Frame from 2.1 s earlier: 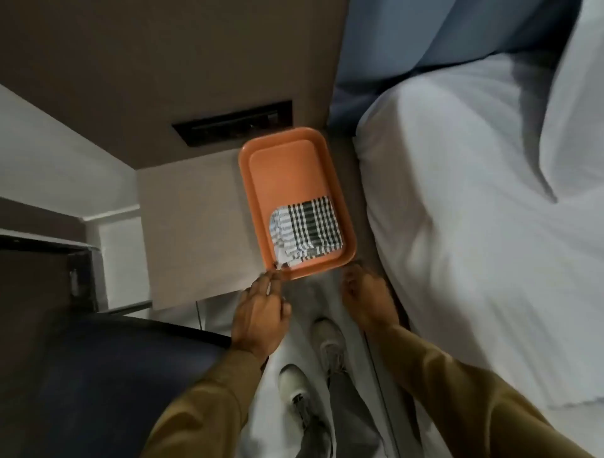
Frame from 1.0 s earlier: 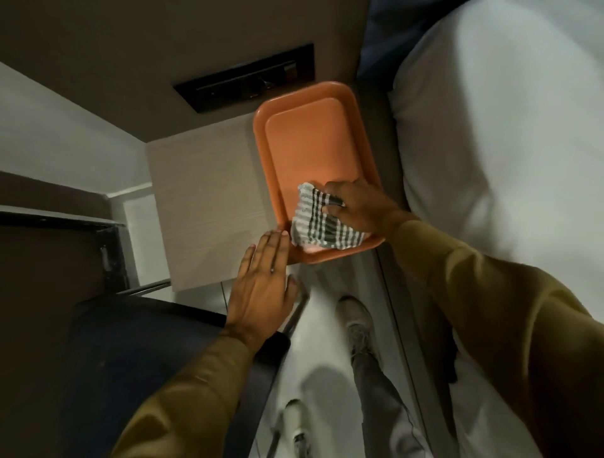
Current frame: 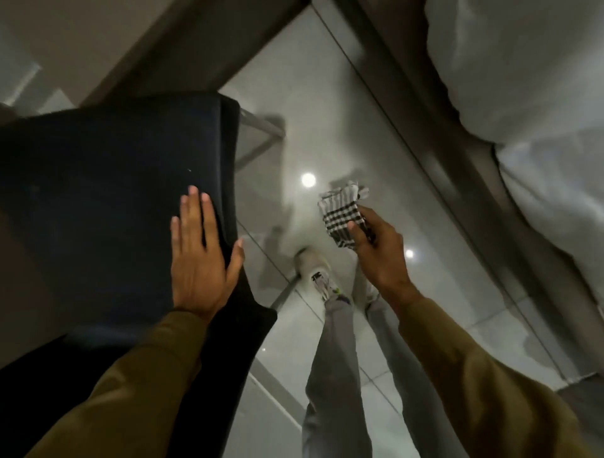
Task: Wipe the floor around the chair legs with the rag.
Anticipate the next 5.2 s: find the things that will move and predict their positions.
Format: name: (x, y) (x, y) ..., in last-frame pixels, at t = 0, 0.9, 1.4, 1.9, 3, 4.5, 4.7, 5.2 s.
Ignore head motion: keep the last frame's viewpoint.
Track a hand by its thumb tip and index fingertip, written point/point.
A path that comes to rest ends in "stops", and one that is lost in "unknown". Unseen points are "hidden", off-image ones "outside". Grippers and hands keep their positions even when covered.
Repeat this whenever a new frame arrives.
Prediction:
black and white checkered rag: (343, 215) (311, 279) (279, 282) (276, 287) (284, 280) (269, 287) (285, 277) (271, 282)
left hand: (238, 238)/(200, 197) (225, 213)/(198, 178) (230, 216)/(199, 179) (227, 217)/(194, 180) stops
right hand: (355, 224)/(350, 208) (317, 298)/(316, 280) (281, 306)/(282, 285) (279, 306)/(274, 280) (286, 283)/(287, 269) (272, 306)/(270, 284) (284, 293)/(281, 273) (276, 304)/(271, 282)

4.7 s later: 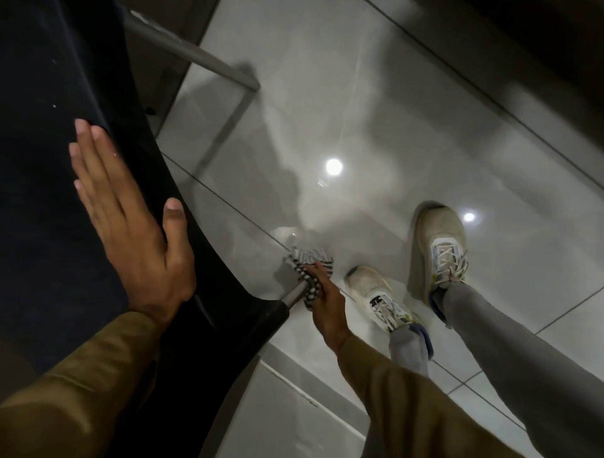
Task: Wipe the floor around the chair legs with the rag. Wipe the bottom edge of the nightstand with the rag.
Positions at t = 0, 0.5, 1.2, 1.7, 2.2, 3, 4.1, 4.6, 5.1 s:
black and white checkered rag: (311, 271) (288, 282) (298, 278) (315, 71) outside (197, 36) (169, 21) outside outside
left hand: (163, 196)/(91, 144) (164, 194)/(93, 142) (169, 195)/(104, 134) outside outside outside outside outside outside
right hand: (313, 292)/(304, 267) (302, 309)/(286, 281) (322, 282)/(302, 266) (337, 87)/(329, 61) (127, 17)/outside (196, 58)/(190, 28) (175, 39)/(162, 22) (124, 6)/outside outside

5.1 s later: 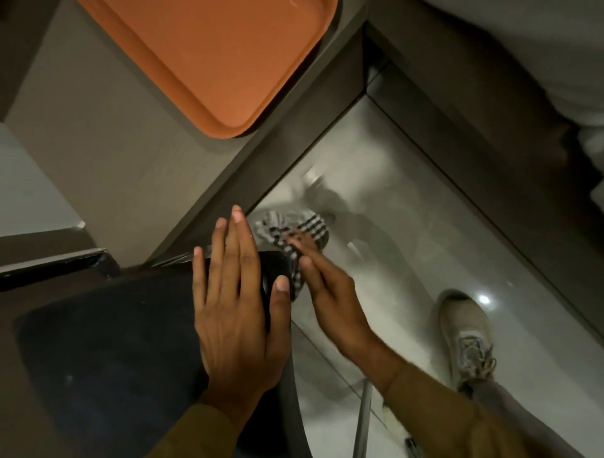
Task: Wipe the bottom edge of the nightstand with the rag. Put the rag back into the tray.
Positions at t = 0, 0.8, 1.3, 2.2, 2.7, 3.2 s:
black and white checkered rag: (293, 236) (314, 222) (284, 231) (150, 25) (235, 35) (229, 27)
left hand: (276, 274)/(240, 221) (277, 274)/(245, 220) (271, 277)/(249, 224) outside/(187, 12) (235, 60)/(168, 44) (228, 67)/(179, 34)
right hand: (301, 255)/(289, 232) (324, 226)/(315, 220) (293, 248)/(279, 243) outside outside (279, 16)/outside

